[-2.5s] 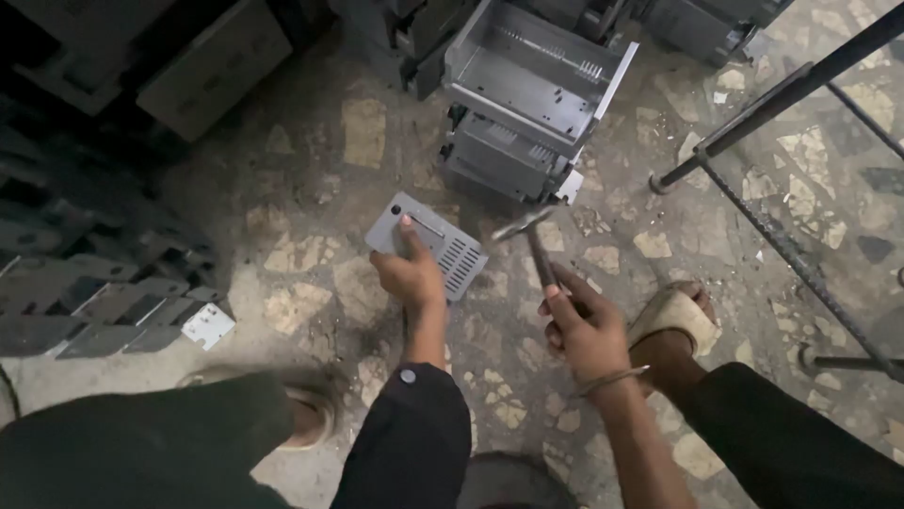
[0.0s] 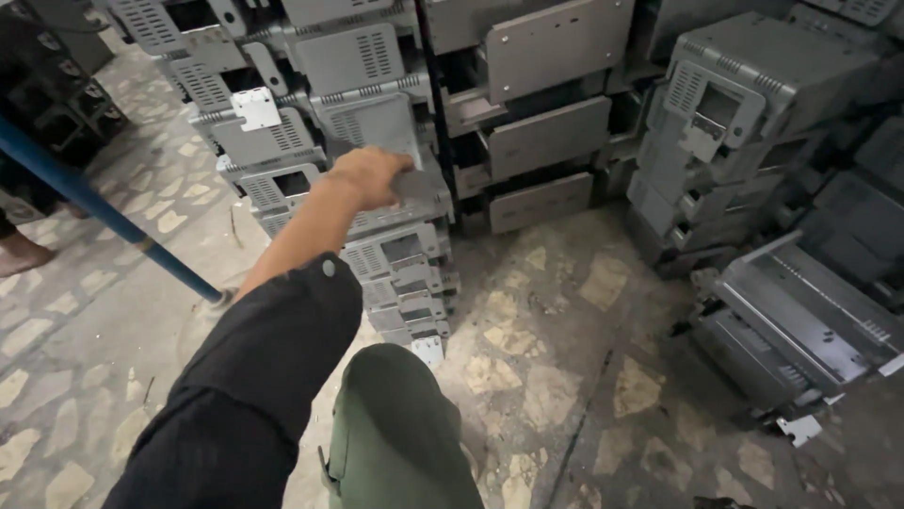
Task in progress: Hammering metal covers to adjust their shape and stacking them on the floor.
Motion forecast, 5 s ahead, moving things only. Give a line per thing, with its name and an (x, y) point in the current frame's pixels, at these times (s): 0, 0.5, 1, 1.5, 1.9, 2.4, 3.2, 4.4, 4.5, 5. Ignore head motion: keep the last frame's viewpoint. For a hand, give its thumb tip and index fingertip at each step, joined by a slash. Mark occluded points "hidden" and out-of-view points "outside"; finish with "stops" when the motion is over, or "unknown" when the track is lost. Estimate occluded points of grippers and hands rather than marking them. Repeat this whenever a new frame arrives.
small ball-peen hammer: hidden hidden outside outside outside outside (747, 453) (792, 454) (759, 454) (761, 462)
gray vented metal cover: (808, 311) (808, 311) (810, 319) (863, 401) (659, 455) (654, 474) stops
left hand: (394, 205)/(410, 167) (625, 308)/(645, 267) outside/(872, 377) (840, 344)/(828, 359) (639, 443)/(642, 450) (624, 442)/(636, 456) (654, 449)/(625, 456) (655, 445)/(630, 451) stops

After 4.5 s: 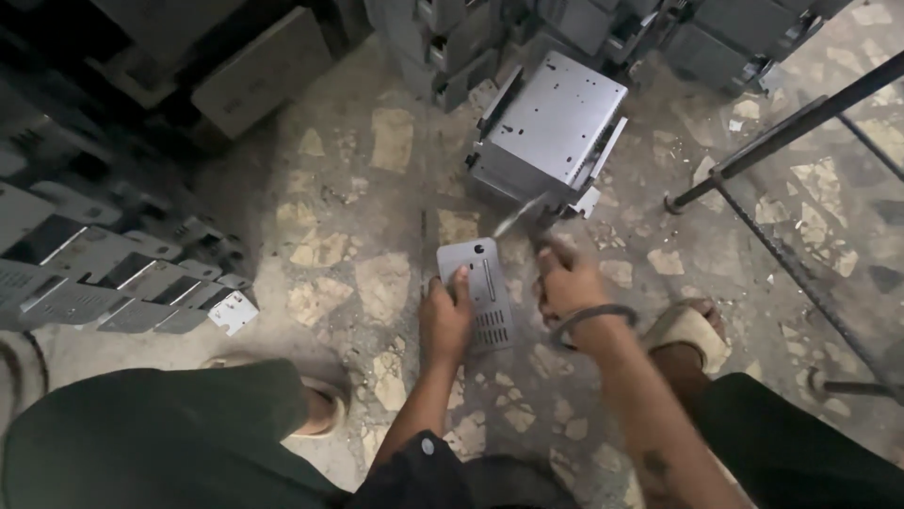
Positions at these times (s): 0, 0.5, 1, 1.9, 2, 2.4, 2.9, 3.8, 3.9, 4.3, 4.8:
small ball-peen hammer: (538, 235) (542, 241) (533, 214) (511, 207) (525, 195) (547, 226) (573, 317) (598, 319) (580, 316) (569, 304) (566, 293)
gray vented metal cover: (476, 294) (476, 293) (474, 289) (475, 291) (475, 290) (475, 291) (469, 272) (468, 272) (468, 271) (468, 267) (467, 264)
left hand: (465, 270)/(449, 284) (460, 270)/(446, 283) (460, 267)/(448, 285) (462, 268)/(451, 286) (463, 268)/(451, 288) (461, 270)/(447, 286) (444, 261)/(445, 284) (442, 262)/(441, 282) stops
right hand: (543, 251)/(536, 243) (541, 263)/(543, 246) (544, 236)/(540, 222) (524, 216)/(526, 236) (537, 204)/(531, 212) (548, 245)/(542, 229) (566, 353)/(575, 330) (574, 355)/(600, 329) (562, 356)/(583, 326) (557, 346)/(571, 319) (571, 334)/(577, 308)

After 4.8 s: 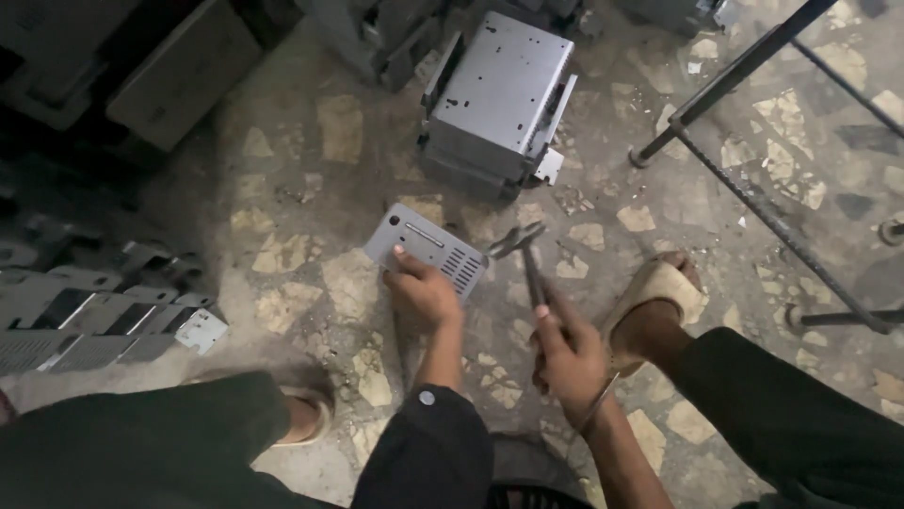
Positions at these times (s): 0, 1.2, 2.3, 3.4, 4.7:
small ball-peen hammer: (531, 270) (520, 292) (529, 258) (548, 262) (557, 273)
gray vented metal cover: (427, 253) (425, 258) (425, 253) (464, 316) (424, 273)
left hand: (400, 247)/(409, 270) (401, 252)/(408, 273) (398, 249)/(403, 266) (427, 246)/(437, 256) (399, 253)/(396, 266)
right hand: (540, 312)/(545, 283) (510, 342)/(528, 309) (525, 309)/(537, 274) (550, 303)/(556, 274) (553, 314)/(572, 283)

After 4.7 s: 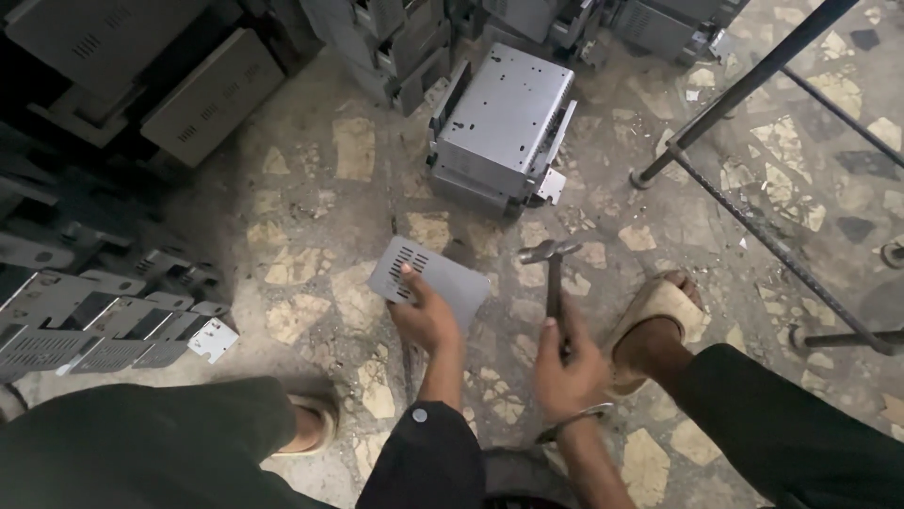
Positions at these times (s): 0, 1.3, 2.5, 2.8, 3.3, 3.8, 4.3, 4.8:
small ball-peen hammer: (554, 284) (531, 301) (519, 298) (523, 227) (520, 205) (562, 216) (512, 241) (507, 220)
gray vented metal cover: (429, 284) (425, 281) (429, 272) (457, 274) stops
left hand: (406, 264)/(404, 277) (401, 265)/(400, 278) (404, 252)/(396, 263) (458, 247)/(444, 257) (457, 248)/(446, 257) (454, 249)/(444, 258) stops
right hand: (550, 322)/(568, 294) (520, 337)/(516, 338) (524, 331)/(526, 312) (525, 257)/(536, 237) (520, 229)/(524, 211) (557, 242)/(568, 225) (515, 268)/(520, 252) (513, 239)/(516, 223)

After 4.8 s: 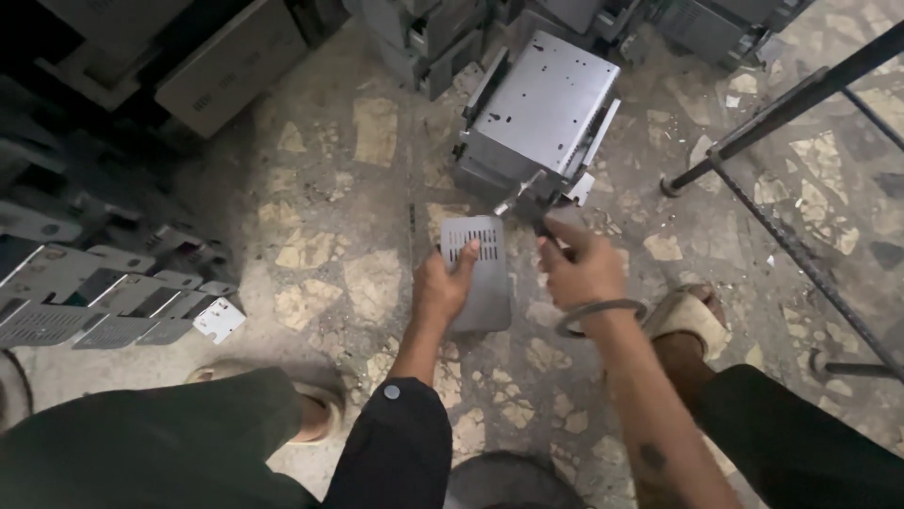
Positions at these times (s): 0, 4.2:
small ball-peen hammer: (538, 219) (481, 362)
gray vented metal cover: (545, 105) (532, 71)
left hand: (476, 243)/(458, 256) (510, 115)/(494, 134)
right hand: (543, 240)/(546, 223) (549, 416)/(555, 409)

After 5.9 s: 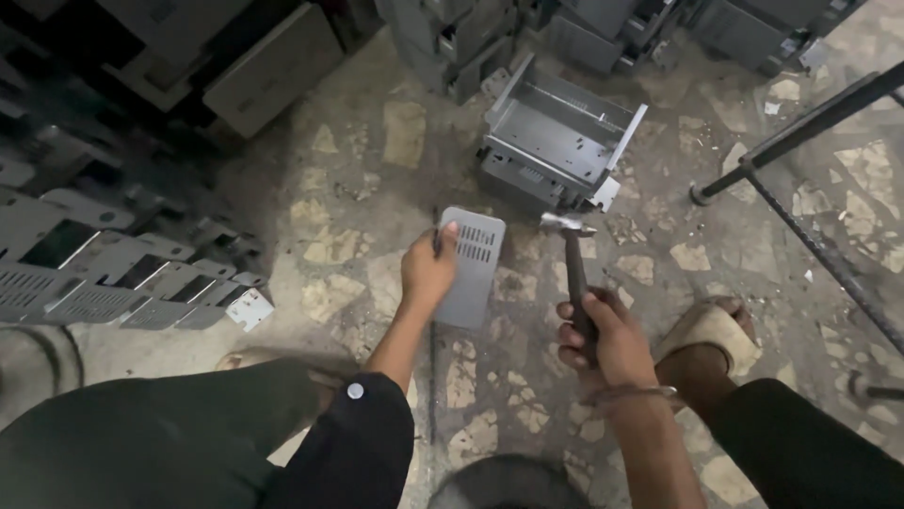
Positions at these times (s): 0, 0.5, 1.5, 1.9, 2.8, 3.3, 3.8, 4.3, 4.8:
small ball-peen hammer: (573, 260) (542, 191) (529, 213) (545, 224) (586, 289) (592, 296) (578, 286) (552, 271) (548, 291)
gray vented metal cover: (466, 267) (462, 264) (464, 264) (460, 260) (460, 259) (457, 253) (455, 256) (455, 254) (474, 236)
left hand: (452, 226)/(445, 240) (441, 228)/(437, 248) (453, 231)/(437, 250) (449, 230)/(434, 248) (436, 231)/(429, 256) (432, 234)/(428, 257) (429, 233)/(425, 256) (428, 237)/(421, 255) (511, 300)/(501, 278)
right hand: (587, 296)/(577, 291) (545, 217)/(554, 194) (527, 236)/(519, 232) (543, 255)/(541, 238) (564, 328)/(576, 304) (554, 331)/(566, 309) (564, 321)/(588, 294) (553, 314)/(561, 289) (552, 325)/(558, 300)

